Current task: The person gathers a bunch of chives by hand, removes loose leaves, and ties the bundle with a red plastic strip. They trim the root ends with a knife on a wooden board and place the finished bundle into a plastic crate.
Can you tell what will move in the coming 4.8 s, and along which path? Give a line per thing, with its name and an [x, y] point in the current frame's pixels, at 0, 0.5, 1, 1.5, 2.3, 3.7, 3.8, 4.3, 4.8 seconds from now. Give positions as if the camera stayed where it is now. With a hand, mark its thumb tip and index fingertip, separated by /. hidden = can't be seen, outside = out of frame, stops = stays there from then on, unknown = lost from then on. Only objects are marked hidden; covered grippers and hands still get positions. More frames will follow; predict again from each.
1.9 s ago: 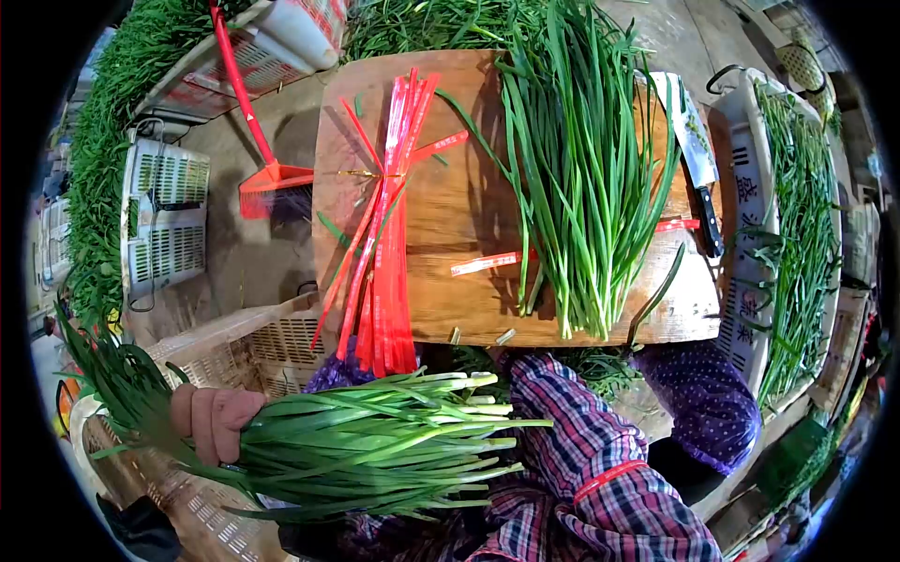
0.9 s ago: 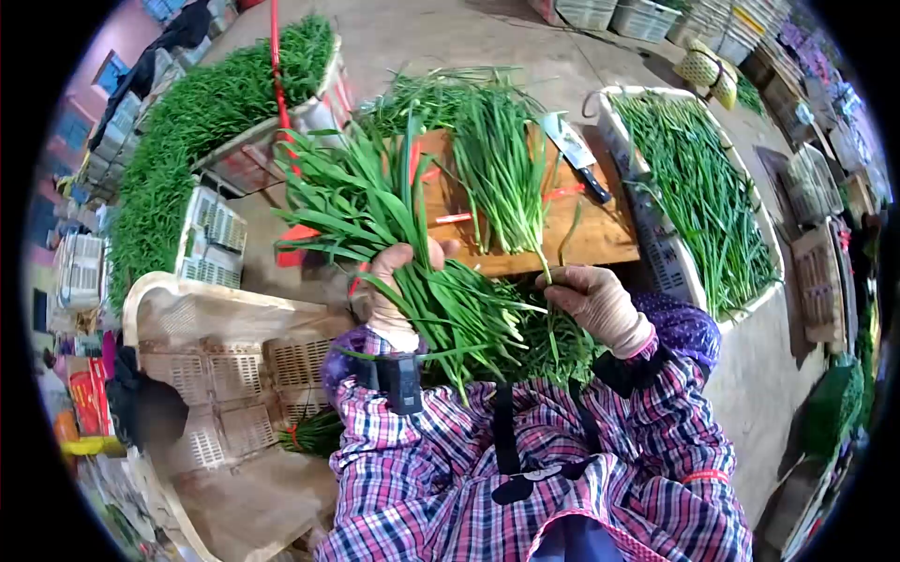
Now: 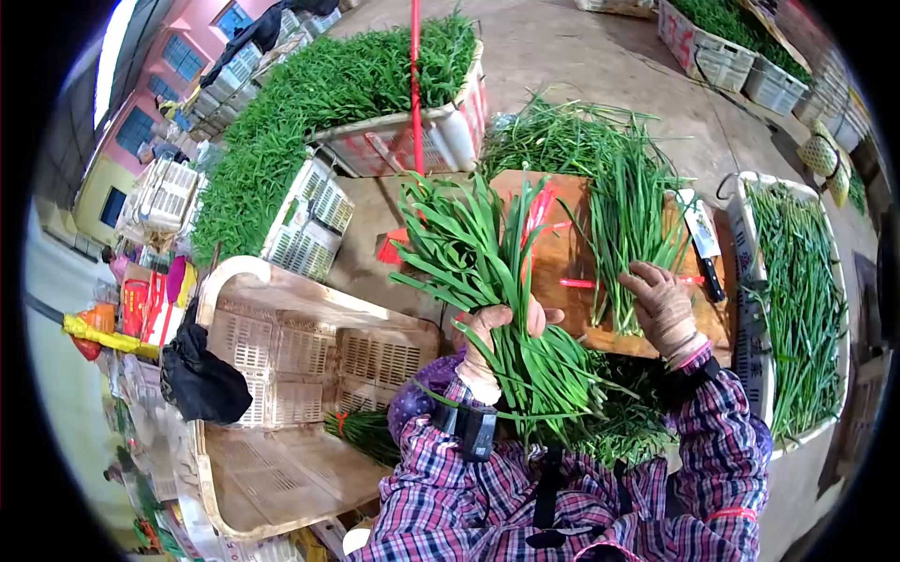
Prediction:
bunch of green chives: [506, 302] [569, 339] [690, 342] [683, 348] [559, 383] [542, 395] [547, 400] [519, 362] [481, 336]
left hand: [509, 305]/[524, 321] [570, 313]/[598, 316] [699, 358]/[700, 328] [678, 398]/[671, 346] [542, 336]/[560, 326] [496, 334]/[522, 335] [507, 340]/[534, 341] [414, 335]/[445, 322] [378, 321]/[407, 312]
right hand: [643, 297]/[625, 275] [593, 432]/[626, 315] [638, 413]/[669, 326] [651, 382]/[676, 329] [686, 418]/[710, 337] [635, 440]/[650, 428] [639, 433]/[651, 423] [746, 408]/[732, 406] [690, 477]/[702, 438]

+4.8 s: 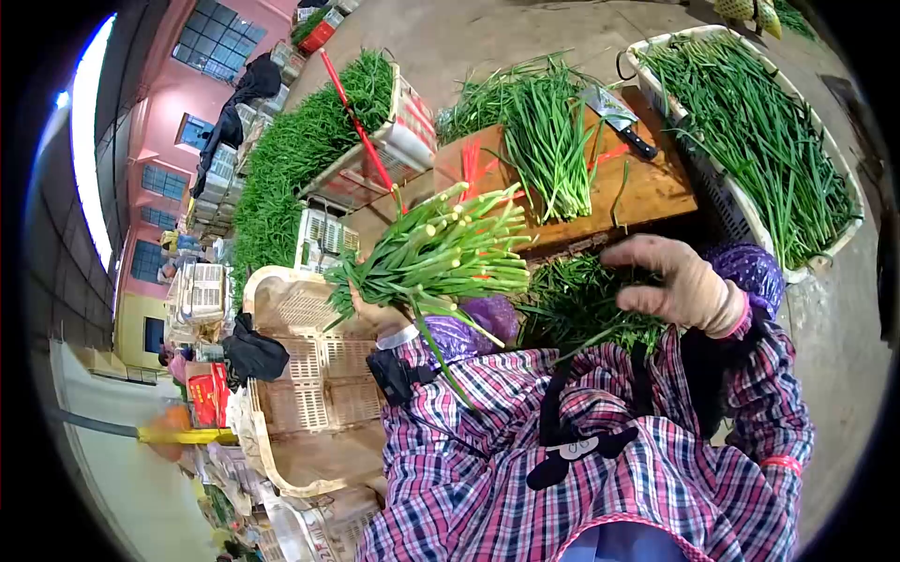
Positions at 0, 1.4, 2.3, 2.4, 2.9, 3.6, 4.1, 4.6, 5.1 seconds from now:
bunch of green chives: [422, 260] [423, 280] [427, 275] [419, 275] [405, 231] [482, 203] [482, 216] [487, 231] [529, 185]
left hand: [345, 272]/[360, 258] [350, 284]/[359, 275] [335, 261]/[358, 245] [332, 249]/[356, 234] [359, 196]/[394, 184] [476, 177]/[501, 152] [466, 205]/[501, 173] [458, 204]/[493, 201] [504, 157]/[528, 156]
right hand: [625, 300]/[610, 253] [501, 264]/[496, 250] [529, 292]/[514, 272] [541, 302]/[524, 281] [619, 288]/[604, 207] [531, 278]/[531, 198] [527, 281]/[507, 244] [536, 288]/[511, 255] [592, 284]/[610, 187]

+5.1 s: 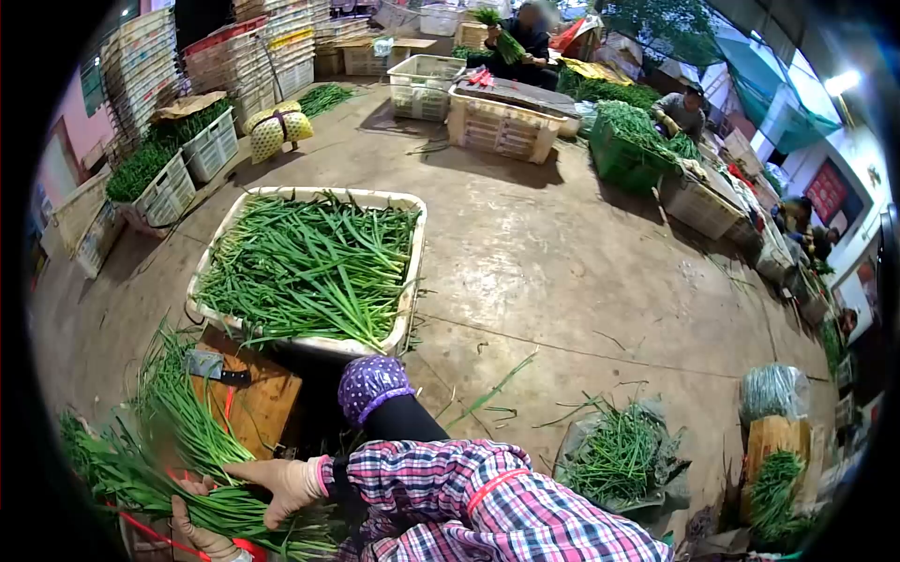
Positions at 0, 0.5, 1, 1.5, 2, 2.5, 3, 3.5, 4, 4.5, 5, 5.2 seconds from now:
bunch of green chives: [197, 499] [197, 506] [204, 503] [211, 503] [215, 506] [188, 477] [182, 441] [200, 442] [193, 446] [187, 470] [194, 476] [191, 480]
left hand: [175, 490]/[183, 476] [167, 499]/[165, 471] [166, 490]/[171, 462] [189, 499]/[200, 488] [183, 487]/[193, 474] [163, 464]/[167, 448] [172, 434]/[174, 419] [182, 436]/[182, 423] [198, 441]/[201, 428] [171, 460]/[165, 443] [154, 465]/[155, 454] [151, 466]/[151, 455]
right hand: [276, 520]/[226, 457] [267, 520]/[230, 470] [263, 504]/[244, 482] [271, 481]/[254, 458] [254, 498]/[249, 494] [254, 485]/[249, 483] [255, 458]/[256, 452] [265, 458]/[265, 453] [256, 469]/[256, 461] [261, 435]/[264, 432] [289, 421]/[282, 419] [297, 417]/[290, 413]

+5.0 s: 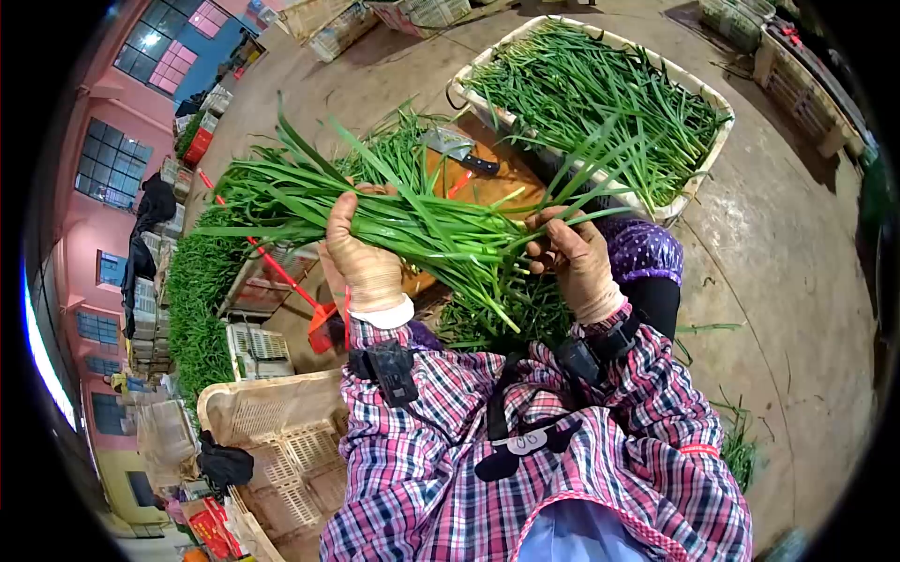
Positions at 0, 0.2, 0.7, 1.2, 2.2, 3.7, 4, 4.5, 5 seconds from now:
bunch of green chives: [394, 222] [388, 224] [381, 227] [379, 240] [370, 231] [398, 259] [387, 268] [365, 297] [363, 313]
left hand: [348, 192]/[357, 183] [344, 191]/[353, 181] [333, 200]/[334, 186] [318, 212]/[330, 203] [320, 203]/[323, 188] [321, 232]/[338, 212] [317, 246]/[331, 232] [316, 283]/[318, 267] [332, 309]/[341, 294]
right hand: [556, 216]/[544, 211] [566, 218]/[555, 211] [568, 212]/[556, 209] [566, 216]/[550, 233] [518, 252]/[513, 246] [803, 389]/[806, 374] [735, 434]/[736, 417] [592, 296]/[585, 287] [533, 290]/[539, 291]

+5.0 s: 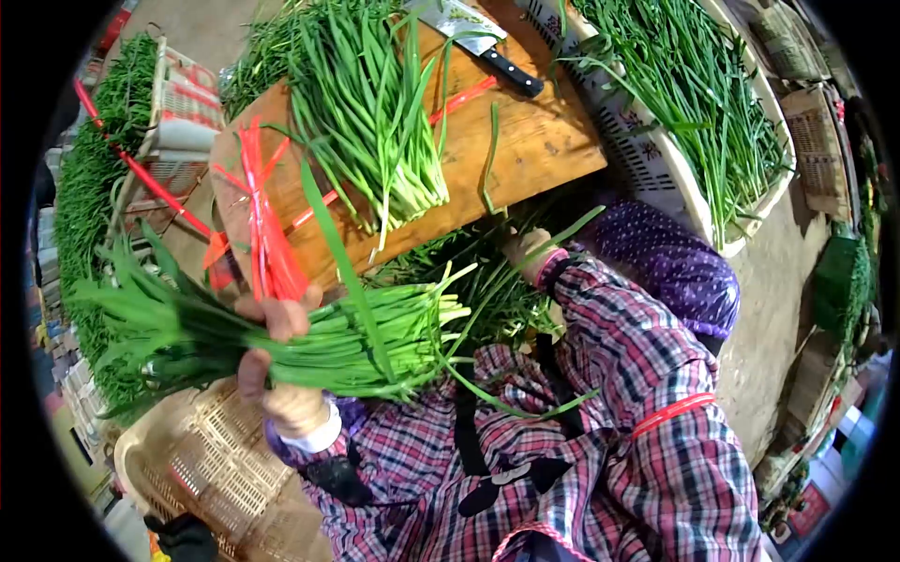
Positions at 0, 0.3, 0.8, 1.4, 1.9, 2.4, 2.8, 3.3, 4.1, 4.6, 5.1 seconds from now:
bunch of green chives: [295, 344] [297, 339] [324, 400] [430, 385] [465, 451] [304, 419] [283, 461] [268, 561] [209, 428] [241, 478] [251, 544]
left hand: [240, 347]/[248, 309] [261, 341]/[269, 292] [353, 411]/[351, 329] [452, 431]/[445, 361] [496, 460]/[499, 411] [283, 421]/[287, 365] [227, 448]/[236, 399] [229, 493]/[227, 434] [87, 430]/[72, 378] unknown
right hand: [507, 245]/[511, 243] [527, 251]/[524, 246] [598, 253]/[594, 244] [515, 392]/[527, 356] [623, 325]/[644, 306] [797, 347]/[798, 344] [724, 386]/[732, 365] outside [666, 309]/[633, 287] [500, 436]/[476, 473] [630, 418]/[627, 418]

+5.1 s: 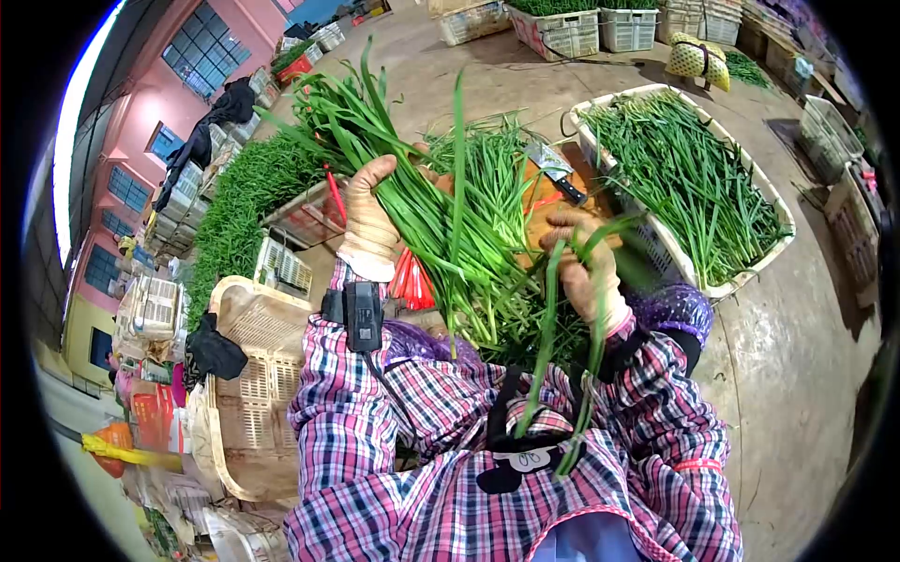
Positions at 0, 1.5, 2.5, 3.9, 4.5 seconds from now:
bunch of green chives: [415, 211] [605, 259] [486, 196] [506, 171] [493, 188]
pile of sorted chives: [492, 183] [492, 183] [492, 183] [512, 168] [493, 184]
left hand: [387, 158]/[420, 147] [566, 294]/[569, 252] [491, 211]/[478, 217] [467, 221]/[468, 224] [495, 212]/[482, 229]
right hand: [557, 245]/[549, 231] [639, 224]/[601, 225] [479, 164]/[500, 162] [483, 215]/[505, 185] [493, 208]/[505, 199]

